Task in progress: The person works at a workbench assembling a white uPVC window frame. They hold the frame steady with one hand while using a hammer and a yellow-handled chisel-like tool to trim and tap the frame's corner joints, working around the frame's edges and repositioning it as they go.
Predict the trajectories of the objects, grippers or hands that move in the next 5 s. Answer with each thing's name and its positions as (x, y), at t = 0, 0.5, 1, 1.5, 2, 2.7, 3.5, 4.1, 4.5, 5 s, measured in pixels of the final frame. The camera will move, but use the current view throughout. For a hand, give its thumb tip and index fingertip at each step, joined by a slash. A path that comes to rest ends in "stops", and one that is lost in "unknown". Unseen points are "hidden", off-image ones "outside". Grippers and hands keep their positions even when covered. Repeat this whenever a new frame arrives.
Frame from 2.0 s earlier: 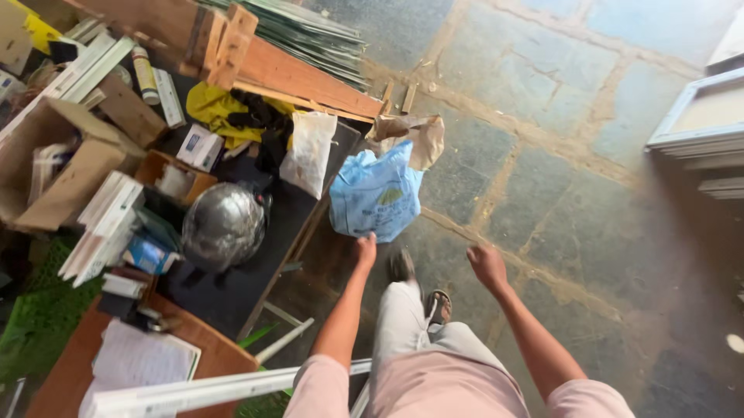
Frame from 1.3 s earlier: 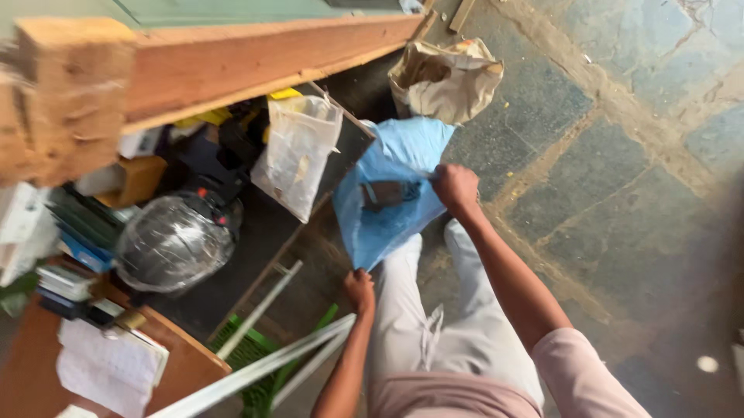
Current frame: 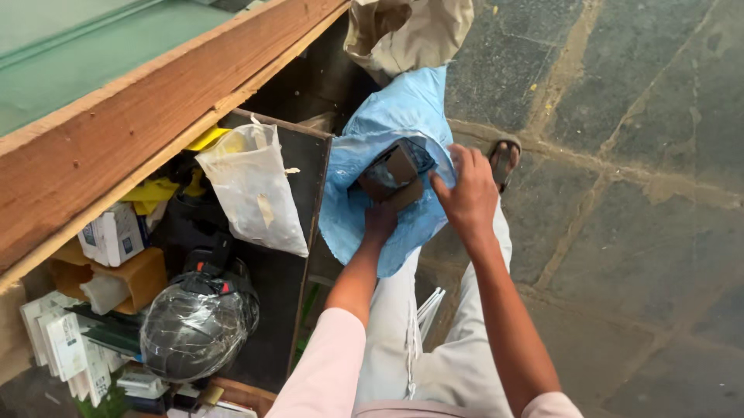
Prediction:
light blue woven sack: (389, 168) (393, 162) (402, 153) (392, 162) (387, 169) (410, 150) (403, 160) (402, 173) stops
yellow-handled chisel: hidden hidden hidden hidden hidden hidden hidden (432, 263) (418, 276) (317, 367)
left hand: (398, 204)/(395, 205) (426, 187)/(422, 188) (402, 142)/(402, 139) (385, 137)/(383, 140) (346, 205)/(346, 208) (378, 117)/(376, 123) (383, 103)/(381, 111) (433, 242)/(431, 246) (377, 286)/(374, 272) (254, 380)/(271, 348)
right hand: (435, 174)/(451, 155) (459, 176)/(459, 169) (468, 182)/(467, 184) (433, 271)/(437, 260) (443, 262)/(444, 252) (516, 108)/(508, 104) (515, 150)/(509, 141) (450, 253)/(443, 251) (406, 256)/(402, 264) (298, 340)/(319, 346)

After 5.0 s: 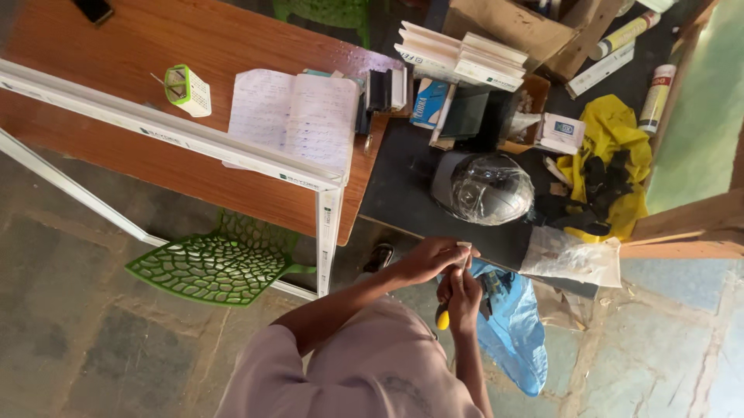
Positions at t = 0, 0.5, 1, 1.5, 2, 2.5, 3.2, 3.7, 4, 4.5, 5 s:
yellow-handled chisel: (451, 293) (443, 288) (404, 359) outside outside (150, 328) (160, 152) (166, 155) (102, 175) outside outside
left hand: (467, 252)/(474, 257) (429, 234)/(441, 235) (350, 349)/(379, 328) outside outside (37, 369)/(51, 361) (94, 265)/(105, 260) (26, 405)/(39, 408) (2, 398)/(19, 395) outside outside
right hand: (461, 269)/(448, 283) (441, 264)/(428, 273) (400, 333)/(393, 343) outside outside (112, 312)/(132, 309) (133, 130)/(137, 130) (141, 131)/(147, 131) (87, 151)/(95, 166) outside outside

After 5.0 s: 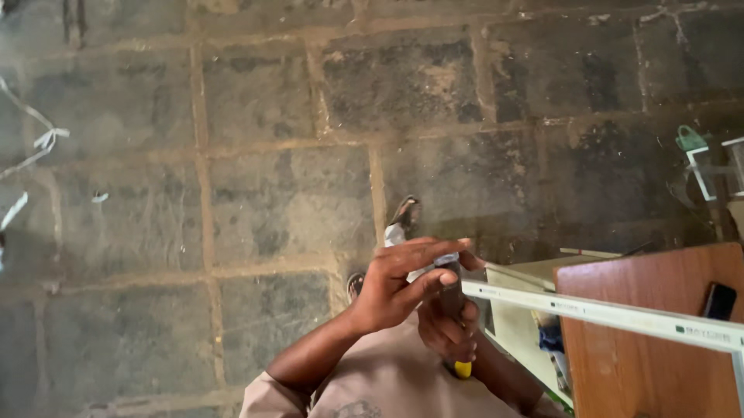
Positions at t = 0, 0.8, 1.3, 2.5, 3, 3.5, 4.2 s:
yellow-handled chisel: (456, 313) (665, 70) outside outside outside outside outside
left hand: (451, 278)/(465, 241) (667, 12)/(672, 2) outside outside outside outside outside
right hand: (471, 284)/(446, 281) (670, 77)/(657, 45) outside outside outside outside outside

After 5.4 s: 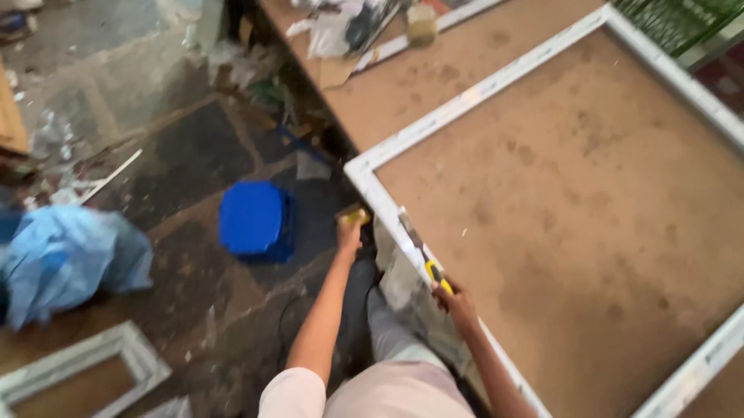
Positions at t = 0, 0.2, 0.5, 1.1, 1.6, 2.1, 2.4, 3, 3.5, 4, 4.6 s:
yellow-handled chisel: (425, 255) (431, 238) (431, 208) (434, 188) (460, 219) (455, 310) (410, 297) (430, 317) (423, 330) (427, 329) (419, 275)
white uPVC window frame: (459, 308) (423, 273) (431, 268) (434, 232) (442, 246) (461, 273) (464, 285) (467, 280) (497, 300) (494, 288) (458, 263)
left hand: (365, 203)/(359, 212) (387, 186)/(367, 198) (390, 175)/(368, 182) (396, 153)/(380, 150) (402, 142)/(396, 145) (413, 161)/(409, 168) (408, 179)/(404, 184) (413, 175)/(408, 177) (428, 197)/(422, 198) (420, 163)/(411, 163) (397, 149)/(385, 157)
right hand: (431, 285)/(430, 284) (438, 258)/(436, 262) (437, 228)/(436, 237) (437, 204)/(435, 211) (457, 235)/(455, 242) (441, 311)/(442, 311) (398, 302)/(403, 304) (418, 322)/(422, 321) (410, 333)/(413, 333) (414, 333)/(417, 334) (413, 297)/(420, 295)

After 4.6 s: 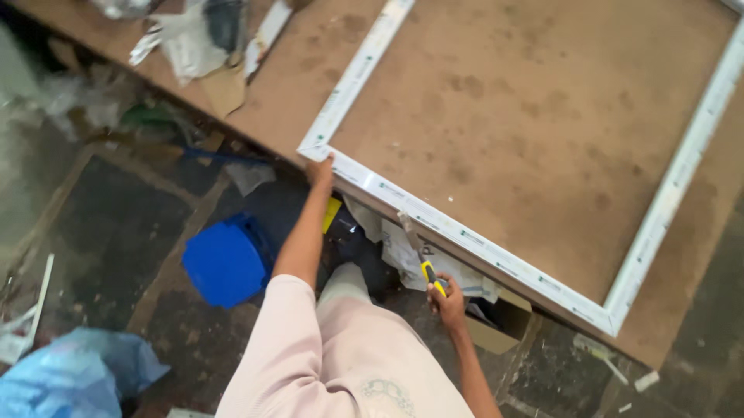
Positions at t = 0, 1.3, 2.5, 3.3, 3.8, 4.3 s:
yellow-handled chisel: (422, 258) (382, 148) (378, 152) (377, 153) stops
white uPVC window frame: (453, 232) (394, 215) stops
left hand: (336, 145)/(327, 157) (372, 152)/(371, 132) (368, 157)/(370, 136) (367, 157)/(365, 137) (375, 161)/(356, 141) (379, 164)/(358, 145)
right hand: (429, 283)/(431, 274) (417, 132)/(412, 133) (415, 136)/(413, 137) (413, 139)/(413, 141) (407, 140)/(408, 135) (407, 144)/(409, 143)

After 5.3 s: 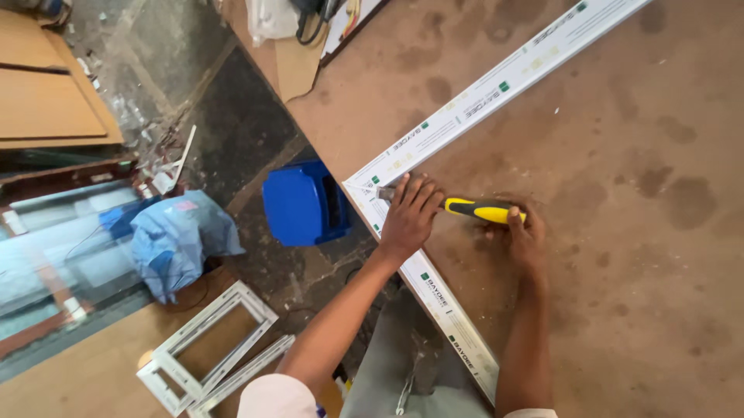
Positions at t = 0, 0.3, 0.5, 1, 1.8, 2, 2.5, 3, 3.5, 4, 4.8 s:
yellow-handled chisel: (448, 204) (453, 205) (457, 205) (468, 240) (456, 319) (450, 320) (402, 256) (412, 262) (414, 269) (395, 287) (382, 305)
left hand: (438, 209)/(441, 193) (441, 207)/(446, 192) (445, 209)/(447, 191) (450, 195)/(434, 165) (360, 308)/(355, 300) (347, 318)/(341, 317) (338, 235)/(334, 231) (415, 260)/(443, 261) (416, 265)/(447, 275) (400, 288)/(428, 297) (397, 313)/(418, 309)
right hand: (511, 207)/(499, 199) (530, 203)/(508, 197) (506, 214)/(506, 200) (492, 273)/(499, 264) (417, 333)/(424, 334) (416, 342)/(427, 337) (391, 290)/(402, 291) (405, 296)/(418, 290) (403, 306)/(415, 300) (385, 321)/(402, 317) (378, 332)/(396, 335)

